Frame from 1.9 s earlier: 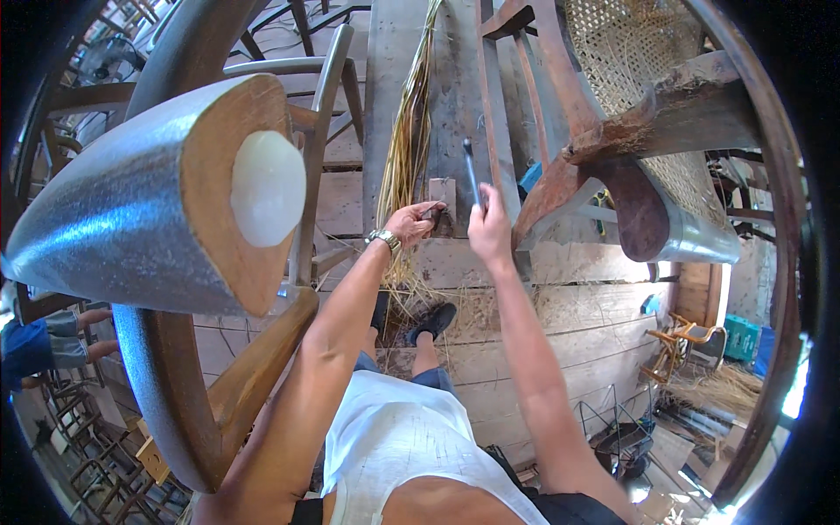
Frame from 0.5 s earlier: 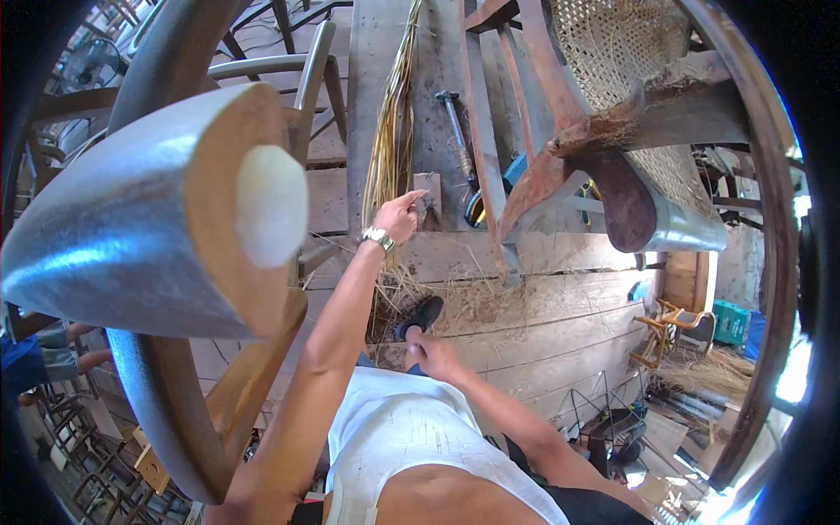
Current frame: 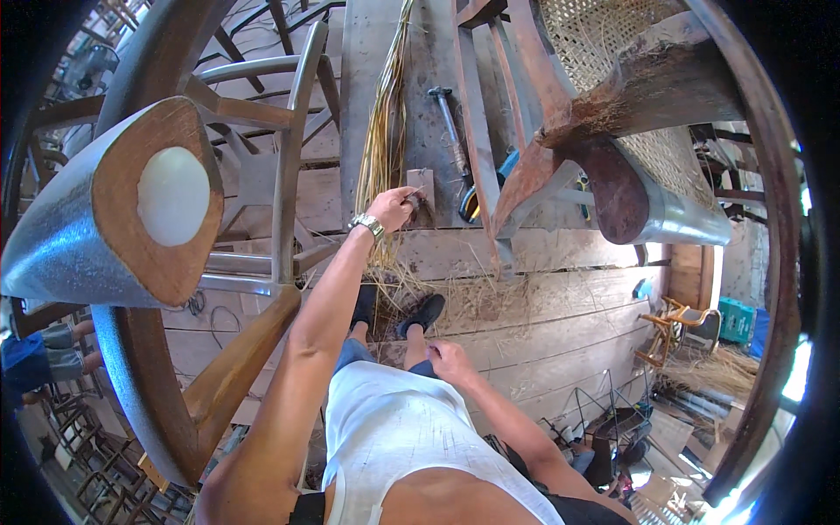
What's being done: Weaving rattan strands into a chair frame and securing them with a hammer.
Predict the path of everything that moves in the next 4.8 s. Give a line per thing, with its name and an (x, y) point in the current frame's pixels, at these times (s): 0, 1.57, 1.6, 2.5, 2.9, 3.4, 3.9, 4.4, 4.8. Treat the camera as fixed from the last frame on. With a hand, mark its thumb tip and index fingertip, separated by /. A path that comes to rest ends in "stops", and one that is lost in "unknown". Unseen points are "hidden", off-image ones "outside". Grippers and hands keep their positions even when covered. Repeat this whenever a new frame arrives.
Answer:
small knife: (415, 199) hidden hidden (396, 97) (356, 118) (400, 117) (409, 124) (382, 165) (404, 165)
long thin rattan strand: hidden hidden hidden (427, 214) (424, 160) (434, 196) (435, 187) (424, 142) (403, 143)
left hand: (408, 203)/(419, 198) (360, 281)/(362, 276) (361, 276)/(363, 272) (421, 102)/(418, 104) (384, 109)/(380, 117) (423, 121)/(423, 127) (421, 131)/(413, 119) (381, 178)/(376, 170) (424, 173)/(424, 174)
right hand: (430, 351)/(431, 349) (398, 189)/(402, 191) (401, 188)/(404, 190) (429, 290)/(423, 294) (436, 206)/(429, 212) (441, 239)/(433, 244) (446, 237)/(439, 243) (437, 199)/(434, 206) (437, 212)/(431, 218)

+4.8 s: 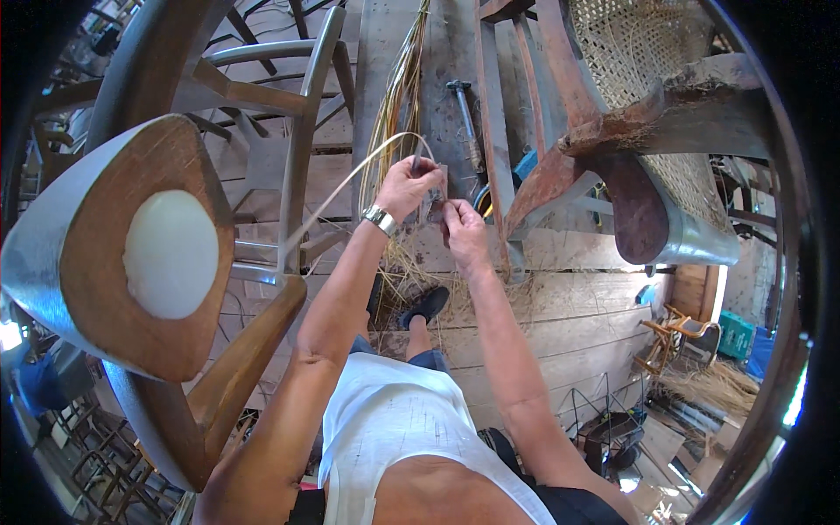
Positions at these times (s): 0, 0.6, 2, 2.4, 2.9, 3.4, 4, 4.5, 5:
small knife: (417, 159) (377, 136) (437, 259) (406, 391) (245, 339) (211, 336) hidden hidden hidden
long thin rattan strand: (417, 136) (460, 198) (458, 229) (482, 321) (494, 399) (378, 418) (370, 330) (418, 325) (482, 316)
left hand: (438, 168)/(438, 170) (390, 129)/(394, 139) (451, 266)/(452, 267) (411, 397)/(417, 394) (236, 348)/(229, 345) (210, 343)/(205, 333) (328, 293)/(307, 294) outside (453, 269)/(428, 254)
right hand: (449, 209)/(442, 214) (503, 461)/(507, 456) (461, 473)/(469, 472) (433, 402)/(438, 383) (564, 399)/(566, 398) (587, 479)/(593, 480) (509, 466)/(514, 466) (488, 407)/(487, 405) (452, 369)/(449, 366)

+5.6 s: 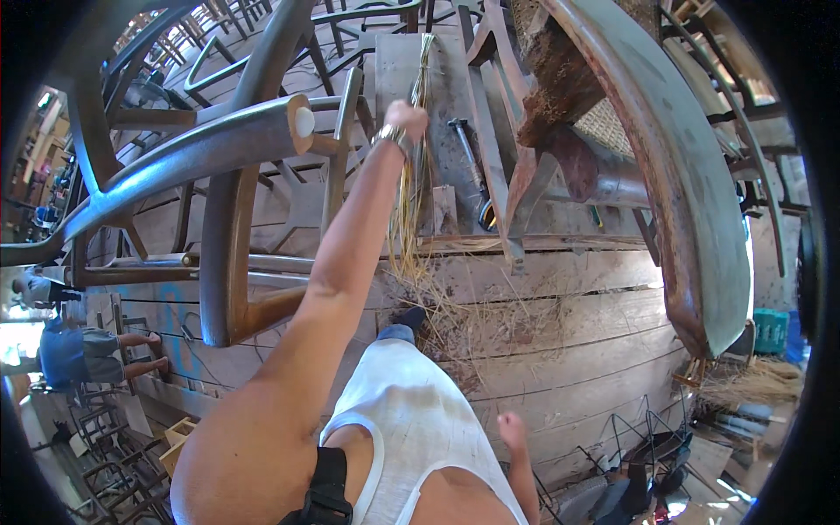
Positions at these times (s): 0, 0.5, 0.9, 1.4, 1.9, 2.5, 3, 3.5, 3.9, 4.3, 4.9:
left hand: (428, 121)/(425, 126) (413, 87)/(410, 74) (393, 230)/(378, 228) (406, 177)/(407, 179) (407, 114)/(384, 120) (440, 187)/(437, 187) (442, 177)/(430, 183) (438, 175)/(436, 176) (441, 174)/(438, 176) (435, 175)/(435, 178) (433, 180)/(432, 175)
right hand: (498, 418)/(499, 422) (451, 289)/(448, 293) (459, 104)/(450, 94) (442, 261)/(438, 262) (453, 231)/(447, 238) (446, 237)/(445, 243) (449, 226)/(454, 229) (447, 224)/(451, 225) stops

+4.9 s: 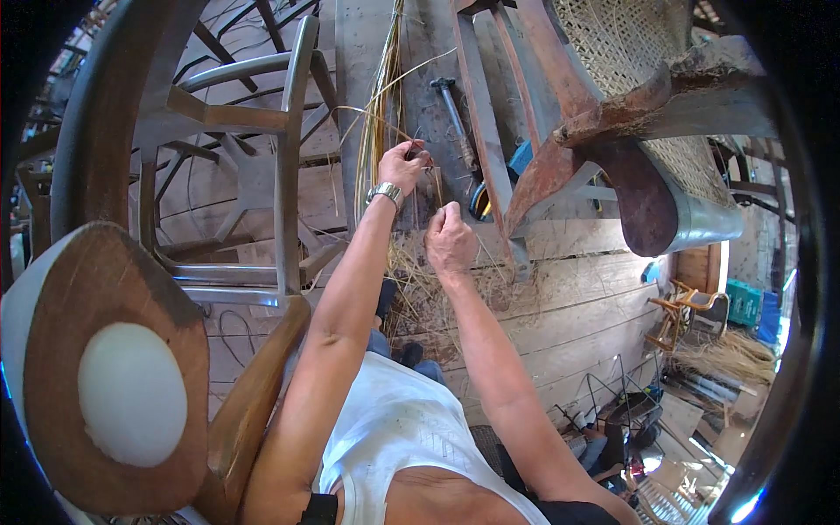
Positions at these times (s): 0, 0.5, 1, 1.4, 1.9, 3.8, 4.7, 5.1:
small knife: (412, 148) (413, 142) (404, 154) (421, 192) (428, 195) (418, 202) (424, 191) (419, 192)
long thin rattan strand: (437, 184) (440, 187) (435, 194) (436, 202) (440, 207) (414, 126) (436, 233) (426, 204)
left hand: (424, 155)/(422, 148) (432, 159)/(422, 147) (417, 156)/(406, 149) (407, 193)/(413, 189) (415, 195)/(419, 189) (407, 203)/(409, 196) (414, 195)/(414, 188) (405, 195)/(407, 185)
right hand: (442, 210)/(447, 214) (443, 213)/(449, 216) (436, 228)/(441, 226) (437, 226)/(439, 233) (442, 226)/(444, 238) (423, 13)/(434, 2) (438, 267)/(435, 276) (427, 226)/(426, 237)

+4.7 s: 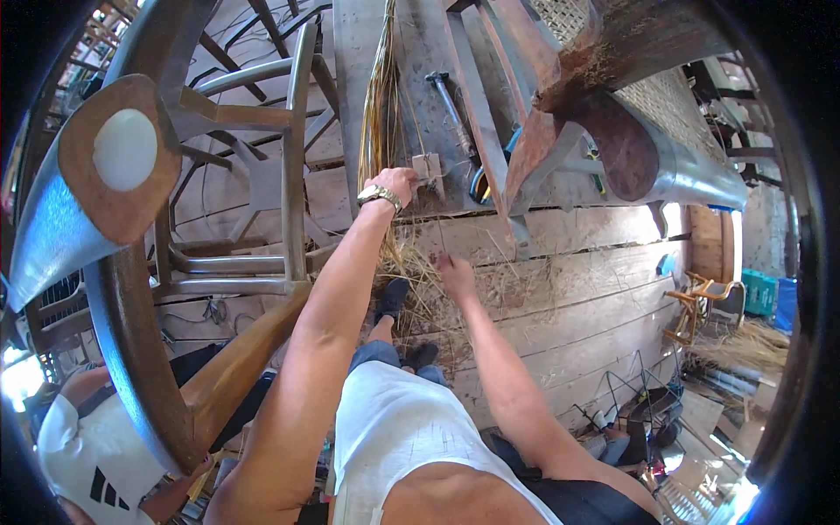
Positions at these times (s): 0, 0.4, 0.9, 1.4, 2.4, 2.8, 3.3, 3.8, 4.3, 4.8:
long thin rattan strand: (438, 223) (427, 194) (437, 222) (441, 224) (429, 196) (440, 223) (396, 127) (455, 81) (419, 131) (439, 215)
right hand: (442, 256)/(440, 267) (428, 215)/(429, 227) (444, 298)/(461, 287) (454, 285)/(457, 299) (438, 237)/(451, 232) (449, 256)/(451, 259) (408, 135)/(423, 117) outside (448, 193)/(456, 199) (445, 254)/(451, 258)

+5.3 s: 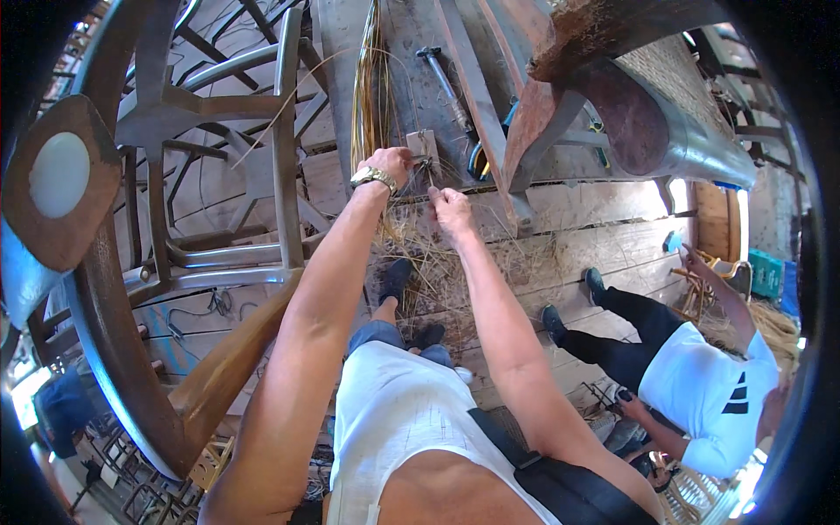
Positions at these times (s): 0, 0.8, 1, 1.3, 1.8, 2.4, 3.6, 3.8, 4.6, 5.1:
small knife: (420, 160) (420, 159) (420, 161) (422, 162) (419, 161) (421, 159) (416, 157) (431, 114) (426, 112) (415, 110)
long thin rattan strand: (429, 177) (434, 179) (436, 185) (433, 182) (455, 244) (432, 182) (439, 209) stops
left hand: (406, 164)/(411, 159) (407, 163)/(409, 155) (407, 165)/(408, 158) (407, 164)/(408, 158) (406, 166)/(409, 161) (407, 165)/(412, 157) (408, 158)/(405, 155) (439, 137)/(420, 119) (428, 126)/(428, 119) (409, 122)/(402, 112)
right hand: (432, 194)/(433, 206) (447, 196)/(447, 209) (460, 230)/(460, 237) (444, 193)/(453, 196) (480, 329)/(480, 324) (435, 199)/(438, 209) (448, 238)/(447, 260) (448, 238)/(446, 262) (446, 240)/(446, 259) (447, 235)/(447, 250)

